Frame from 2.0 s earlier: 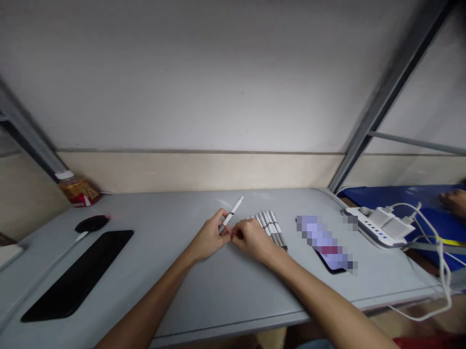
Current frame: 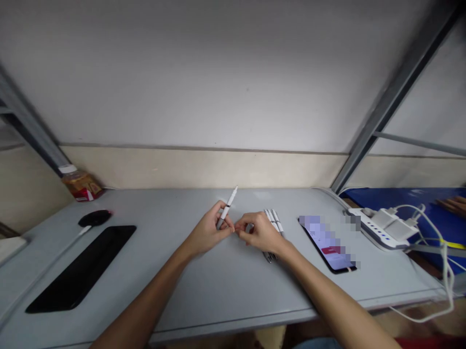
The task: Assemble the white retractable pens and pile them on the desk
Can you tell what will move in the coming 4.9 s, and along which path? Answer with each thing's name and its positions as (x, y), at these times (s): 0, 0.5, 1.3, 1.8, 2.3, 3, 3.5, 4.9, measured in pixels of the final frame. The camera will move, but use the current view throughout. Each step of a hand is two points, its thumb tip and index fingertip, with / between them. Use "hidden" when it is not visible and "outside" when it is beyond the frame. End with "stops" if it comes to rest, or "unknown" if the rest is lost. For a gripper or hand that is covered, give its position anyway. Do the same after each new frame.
right hand: (243, 234)/(238, 237) (242, 234)/(241, 239) (241, 228)/(241, 233) (244, 228)/(238, 229) (247, 226)/(242, 229) (241, 226)/(238, 230) stops

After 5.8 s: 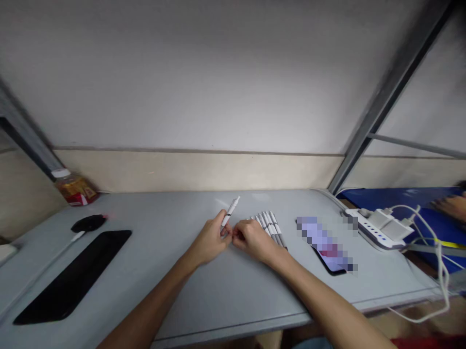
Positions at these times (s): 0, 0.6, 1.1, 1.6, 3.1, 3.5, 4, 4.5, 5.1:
white retractable pen with grey grip: (229, 215) (225, 213) (223, 213) (223, 215) (210, 202) (214, 204) (234, 222) (238, 220) (235, 223)
left hand: (229, 234)/(229, 231) (230, 237)/(225, 231) (228, 242)/(223, 229) (227, 244)/(224, 229) (223, 228)/(216, 217) (223, 226)/(218, 219) (232, 228)/(236, 231) (227, 222)/(226, 228) (229, 225)/(230, 227)
right hand: (237, 238)/(240, 244) (235, 242)/(232, 244) (233, 246)/(230, 248) (232, 248)/(231, 250) (239, 219)/(240, 226) (253, 204)/(251, 197) (241, 217)/(239, 223) (245, 215)/(247, 228) (240, 227)/(240, 230)

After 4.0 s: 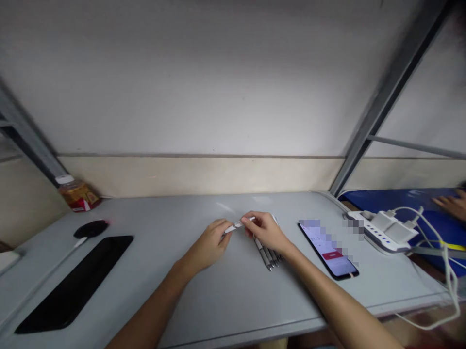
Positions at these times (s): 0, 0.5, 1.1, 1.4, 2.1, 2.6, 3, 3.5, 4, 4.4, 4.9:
left hand: (235, 232)/(239, 235) (229, 227)/(228, 232) (231, 230)/(232, 232) (233, 226)/(233, 227) (211, 221)/(206, 217) (212, 221)/(208, 220) (216, 224)/(209, 219) (230, 230)/(231, 218) (232, 232)/(235, 238) (236, 232)/(235, 237) (233, 228)/(231, 236)
right hand: (243, 221)/(241, 227) (247, 219)/(250, 232) (242, 231)/(242, 234) (251, 230)/(244, 229) (255, 228)/(248, 227) (255, 229)/(248, 228) (254, 229)/(247, 228) (249, 230)/(244, 229) (242, 234)/(238, 230) (239, 232)/(239, 233) (241, 230)/(238, 230)

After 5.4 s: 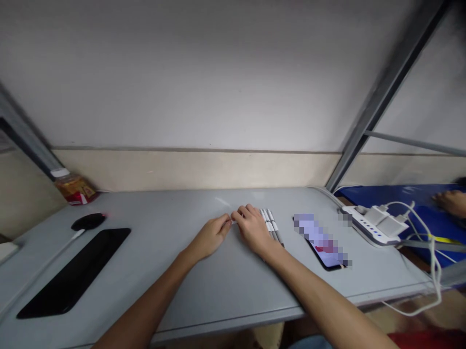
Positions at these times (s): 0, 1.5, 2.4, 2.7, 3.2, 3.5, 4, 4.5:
left hand: (233, 222)/(237, 226) (227, 217)/(234, 211) (227, 220)/(228, 228) (229, 224)/(229, 232) (230, 224)/(231, 231) (230, 221)/(226, 233) (230, 222)/(231, 221) (227, 220)/(227, 228)
right hand: (238, 220)/(235, 221) (260, 192)/(252, 194) (238, 221)/(233, 219) (237, 227)/(234, 227) (237, 224)/(234, 223) stops

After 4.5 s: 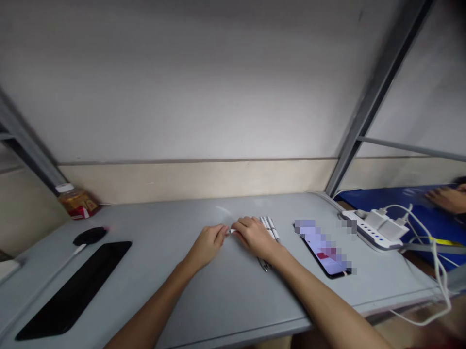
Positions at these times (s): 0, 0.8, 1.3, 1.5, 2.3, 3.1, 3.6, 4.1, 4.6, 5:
white retractable pen with grey grip: (232, 231) (229, 230) (237, 221) (252, 218) (257, 220) (257, 221) (257, 221) (259, 221) stops
left hand: (228, 229)/(228, 238) (222, 231)/(224, 239) (224, 227)/(226, 228) (226, 229)/(230, 228) (213, 225)/(215, 222) (209, 217)/(207, 215) (209, 216)/(207, 215) (214, 220)/(211, 218) (213, 219)/(210, 216) (214, 222)/(211, 219)
right hand: (236, 232)/(235, 233) (232, 232)/(236, 232) (240, 220)/(242, 219) (258, 201)/(254, 203) (258, 203)/(256, 198) (256, 204)/(254, 199) (256, 203)/(254, 198) (257, 203)/(257, 199) stops

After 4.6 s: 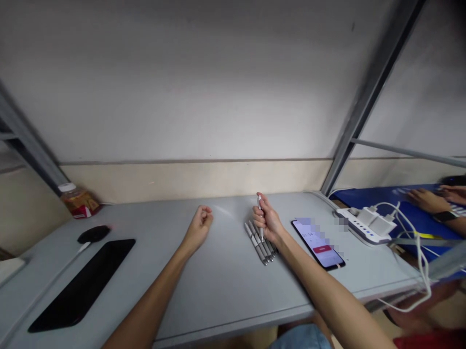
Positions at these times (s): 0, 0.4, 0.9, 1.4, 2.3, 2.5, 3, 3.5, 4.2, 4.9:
white retractable pen with grey grip: (261, 217) (261, 220) (251, 222) (243, 234) hidden hidden hidden hidden hidden hidden
bunch of white and grey pens: (260, 243) (260, 243) (260, 243) (260, 243) (250, 250) (249, 248) (248, 247) (253, 247) (250, 226) (223, 217)
left hand: (215, 217)/(211, 215) (215, 220)/(213, 217) (218, 224)/(215, 218) (218, 224)/(218, 218) (212, 229)/(218, 222) (212, 230)/(219, 223) (212, 231)/(219, 224) (213, 231)/(221, 225) (228, 234)/(228, 221) (240, 230)/(239, 214)
right hand: (260, 200)/(259, 198) (260, 200)/(259, 200) (251, 206)/(245, 203) (237, 234)/(239, 229) (240, 244)/(246, 220) (243, 238)/(251, 216) (246, 235)/(252, 219) (248, 237)/(245, 223) (247, 217)/(246, 193) (219, 222)/(228, 195)

